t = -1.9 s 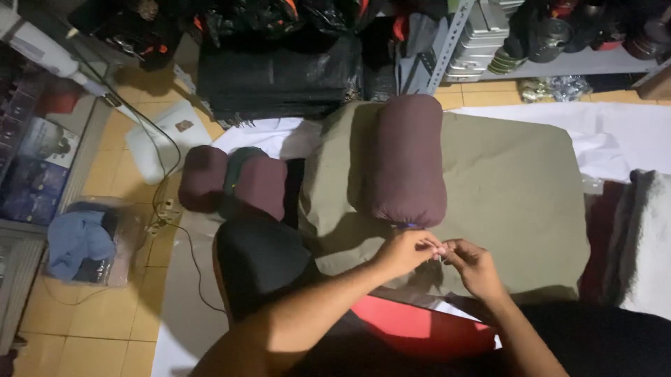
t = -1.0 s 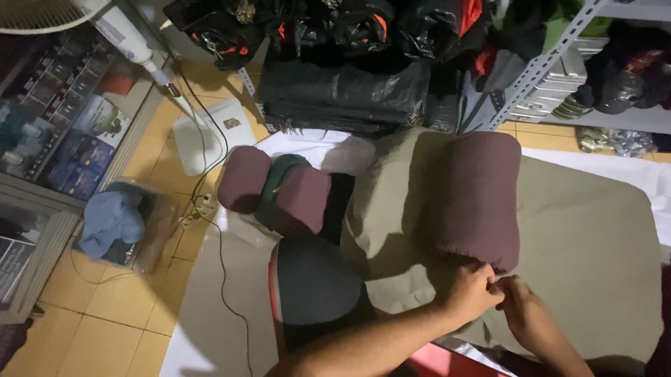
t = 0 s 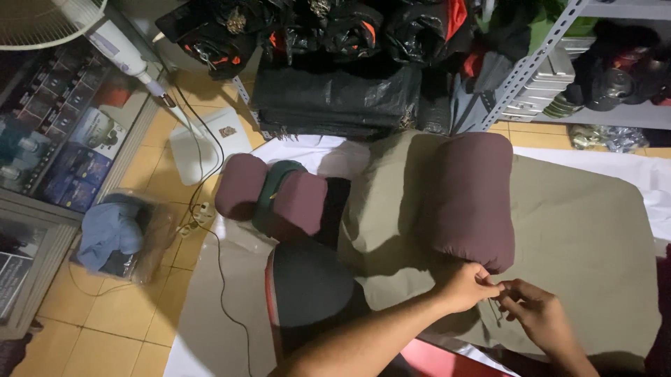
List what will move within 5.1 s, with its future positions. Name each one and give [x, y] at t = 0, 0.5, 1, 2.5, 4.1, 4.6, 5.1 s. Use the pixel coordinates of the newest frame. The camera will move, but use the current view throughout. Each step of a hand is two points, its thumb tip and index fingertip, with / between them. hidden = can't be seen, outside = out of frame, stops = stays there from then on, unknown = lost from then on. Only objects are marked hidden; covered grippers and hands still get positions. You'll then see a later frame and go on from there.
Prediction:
maroon stuff sack with drawstring: [473, 201] [475, 200] [473, 201] [470, 197] [471, 208] [480, 222] [469, 213]
left hand: [499, 290]/[488, 288] [491, 289]/[486, 284] [494, 292]/[490, 294] [492, 295]/[488, 287] [226, 81]/[225, 71] unknown
right hand: [503, 301]/[497, 290] [499, 300]/[500, 293] [500, 300]/[499, 290] [511, 278]/[500, 277] [502, 293]/[502, 294] [511, 305]/[529, 271] [509, 291]/[516, 259]

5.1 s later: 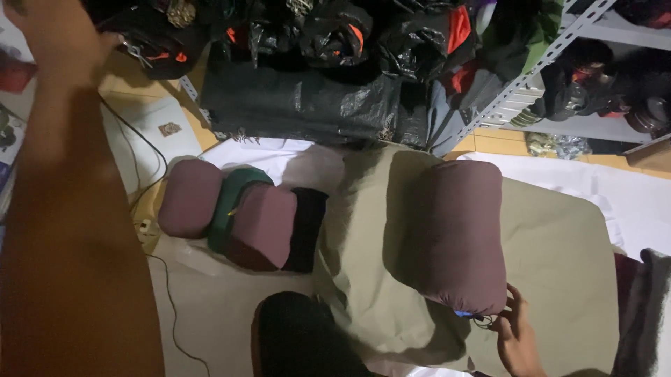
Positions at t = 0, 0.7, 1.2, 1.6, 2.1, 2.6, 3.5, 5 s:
left hand: [106, 36]/outside [107, 40]/outside [113, 46]/outside [111, 46]/outside [111, 52]/outside [110, 54]/outside [121, 60]/[100, 2] [478, 332]/[478, 322]
right hand: [502, 322]/[506, 287] [485, 320]/[508, 288] [483, 321]/[507, 287] [484, 320]/[508, 287] [483, 320]/[507, 287] [482, 318]/[505, 287] [482, 317]/[508, 288] [501, 336]/[499, 343]

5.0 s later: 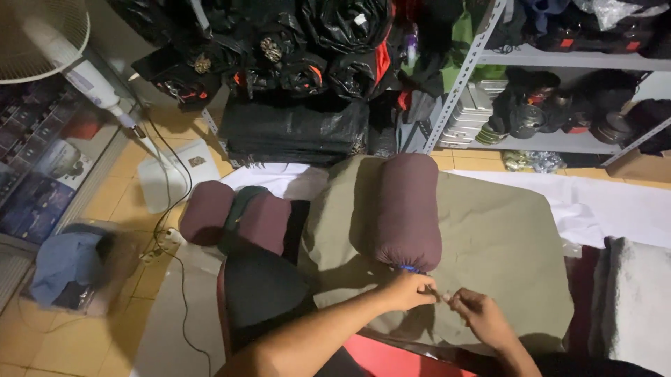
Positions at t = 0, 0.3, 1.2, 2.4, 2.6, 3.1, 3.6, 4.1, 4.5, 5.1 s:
left hand: [432, 300]/[432, 292] [435, 292]/[432, 289] [435, 293]/[432, 286] [433, 276]/[433, 275] [433, 279]/[436, 277] [433, 282]/[435, 281] [434, 279]/[440, 274] [430, 279]/[435, 271] [432, 284]/[434, 278] [427, 290]/[428, 283]
right hand: [453, 303]/[453, 311] [450, 293]/[443, 295] [449, 289]/[448, 302] [442, 279]/[444, 277] [441, 280]/[443, 279] [445, 279]/[443, 283] [444, 281]/[440, 281] [436, 280]/[437, 275] [441, 284]/[439, 287] [445, 280]/[442, 284]

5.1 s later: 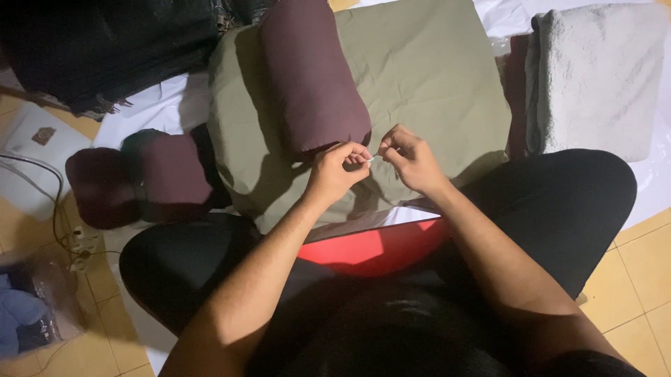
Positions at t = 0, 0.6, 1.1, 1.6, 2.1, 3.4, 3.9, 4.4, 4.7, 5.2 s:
right hand: [385, 148]/[384, 152] [389, 142]/[385, 148] [382, 155]/[379, 156] [375, 153]/[376, 162] [377, 152]/[373, 157] [379, 147]/[378, 146] [386, 139]/[386, 139] [406, 129]/[408, 129] [398, 146]/[398, 142] [380, 156]/[379, 151]

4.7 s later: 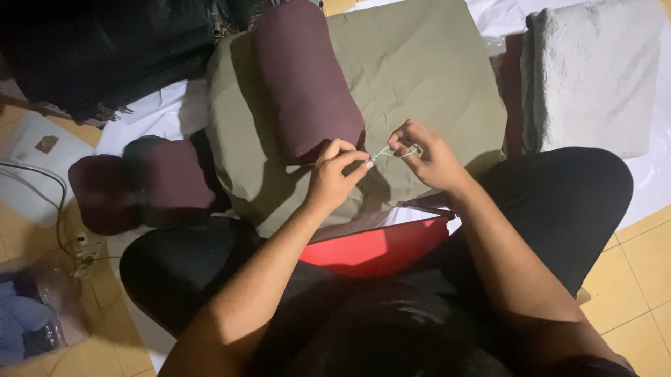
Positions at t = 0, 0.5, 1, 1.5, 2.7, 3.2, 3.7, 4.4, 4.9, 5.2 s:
right hand: [393, 149]/[393, 144] [375, 159]/[375, 153] [372, 161]/[373, 155] [370, 158]/[371, 159] [366, 159]/[364, 159] [367, 160]/[368, 157] [367, 162]/[367, 154] [373, 171]/[376, 165] [365, 169]/[378, 167] [366, 164]/[380, 167]

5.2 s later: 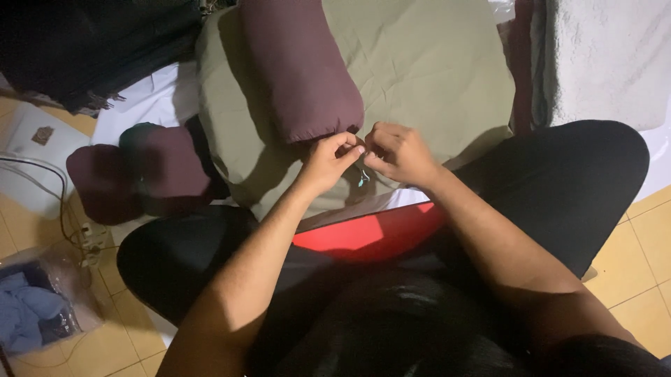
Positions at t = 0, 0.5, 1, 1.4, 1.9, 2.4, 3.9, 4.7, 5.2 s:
maroon stuff sack with drawstring: [301, 63] [301, 64] [302, 64] [304, 64] [302, 65] [299, 61] [305, 90] [311, 77] [306, 80]
left hand: [361, 151]/[361, 150] [361, 151]/[360, 148] [359, 161]/[354, 157] [361, 165]/[358, 165] [361, 149]/[362, 156] [357, 159]/[351, 154] [360, 161]/[361, 161] [372, 185]/[350, 179] [365, 160]/[357, 161]
right hand: [362, 151]/[377, 154] [361, 151]/[375, 154] [357, 162]/[374, 163] [355, 165]/[371, 164] [357, 157]/[369, 158] [356, 160]/[367, 157] [363, 173]/[373, 165] [368, 192]/[381, 184] [358, 169]/[367, 164]

